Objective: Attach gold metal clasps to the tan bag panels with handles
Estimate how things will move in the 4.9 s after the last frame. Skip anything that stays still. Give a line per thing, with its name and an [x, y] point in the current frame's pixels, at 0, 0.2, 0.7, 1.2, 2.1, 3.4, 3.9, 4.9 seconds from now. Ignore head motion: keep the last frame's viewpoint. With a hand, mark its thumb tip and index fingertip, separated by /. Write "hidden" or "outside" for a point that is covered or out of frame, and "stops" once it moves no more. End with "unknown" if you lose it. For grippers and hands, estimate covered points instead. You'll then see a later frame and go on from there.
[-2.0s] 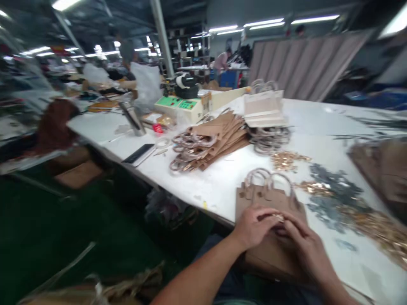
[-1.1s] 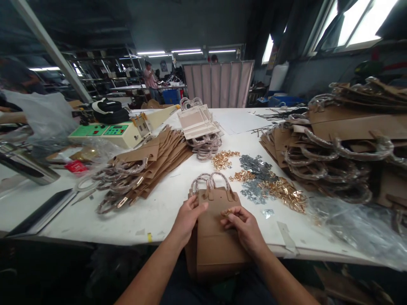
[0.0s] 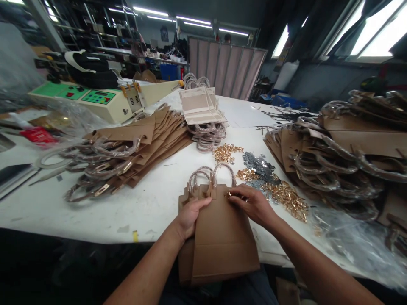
right hand: [232, 198]/[227, 195] [230, 197]/[225, 196] [227, 197]/[223, 199] [230, 198]/[224, 197] [236, 196]/[230, 194] [230, 199]/[227, 198] [228, 200]/[227, 200] [227, 203]/[231, 206]

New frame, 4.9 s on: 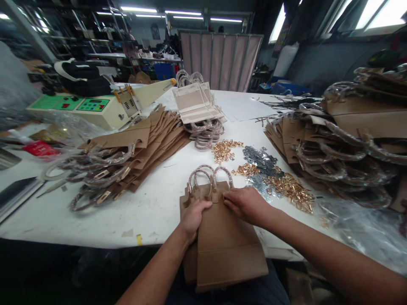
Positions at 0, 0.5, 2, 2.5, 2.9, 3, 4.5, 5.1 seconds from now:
tan bag panel with wrapped handle: [227, 235] [225, 235] outside outside outside outside outside outside
small gold metal clasp: [224, 198] hidden [275, 294] hidden hidden hidden hidden hidden
left hand: [213, 202]/[216, 197] [212, 202]/[215, 199] [244, 296]/[249, 277] outside outside outside outside outside
right hand: [227, 201]/[231, 204] [226, 200]/[229, 205] [293, 304]/[294, 292] outside outside outside outside outside

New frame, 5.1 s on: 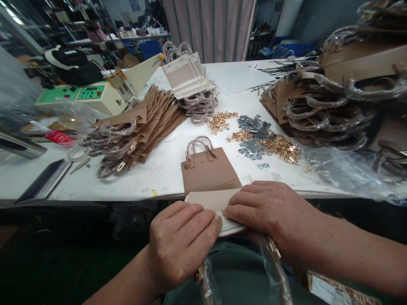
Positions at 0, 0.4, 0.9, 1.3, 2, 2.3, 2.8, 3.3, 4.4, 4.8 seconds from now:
tan bag panel with wrapped handle: [218, 204] [220, 207] [223, 209] [225, 214] [206, 222] [199, 227] [203, 228] [209, 235] [211, 239] [212, 241]
right hand: [232, 228]/[228, 225] [234, 228]/[228, 228] [240, 225]/[235, 229] [240, 230]/[241, 236] [227, 284]/[206, 262] [211, 284]/[191, 272] outside/[197, 284] [210, 235]/[205, 240] [216, 238]/[206, 245] [216, 239]/[210, 248]

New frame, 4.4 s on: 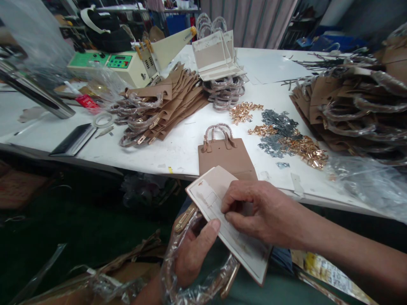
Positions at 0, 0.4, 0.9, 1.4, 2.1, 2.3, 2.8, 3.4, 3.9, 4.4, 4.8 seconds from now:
tan bag panel with wrapped handle: [234, 216] [235, 218] [234, 218] [236, 216] [233, 216] [230, 212] [231, 209] [224, 215] [224, 214] [236, 226] [233, 228]
left hand: [218, 220]/[227, 211] [221, 222]/[224, 203] [220, 220]/[223, 206] [225, 228]/[225, 211] [224, 225]/[227, 208] [215, 220]/[219, 207] [218, 217]/[222, 204] [216, 216]/[217, 201] [216, 215]/[224, 219] [222, 220]/[226, 218] [220, 224]/[224, 222]
right hand: [238, 216]/[230, 220] [239, 217]/[234, 224] [237, 215]/[234, 223] [233, 217]/[242, 224] [244, 213]/[242, 219] [239, 210]/[231, 218] [237, 209]/[229, 213] [226, 213]/[222, 218] [223, 213]/[225, 219] [222, 217]/[220, 216] [217, 218]/[216, 217]

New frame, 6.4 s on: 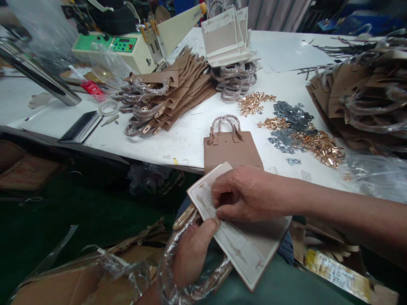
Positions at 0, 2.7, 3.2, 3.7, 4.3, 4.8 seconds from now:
tan bag panel with wrapped handle: [240, 224] hidden hidden [262, 175] [284, 179] [288, 184]

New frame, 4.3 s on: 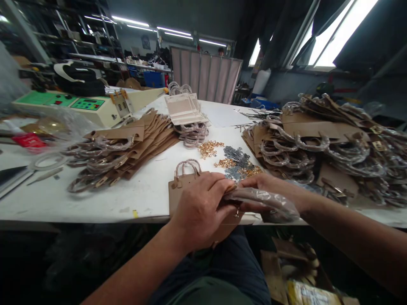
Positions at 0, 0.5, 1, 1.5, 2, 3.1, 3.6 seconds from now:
left hand: [234, 202]/[231, 187] [231, 211]/[226, 218] [228, 229]/[230, 227] [230, 230]/[233, 223] [231, 240]/[234, 236] [232, 240]/[235, 238] [228, 240]/[232, 238]
right hand: [243, 214]/[243, 211] [245, 220]/[237, 217] [245, 230]/[239, 227] [240, 226]/[238, 228] [240, 240]/[237, 230] [237, 247]/[242, 236] [238, 255]/[237, 231]

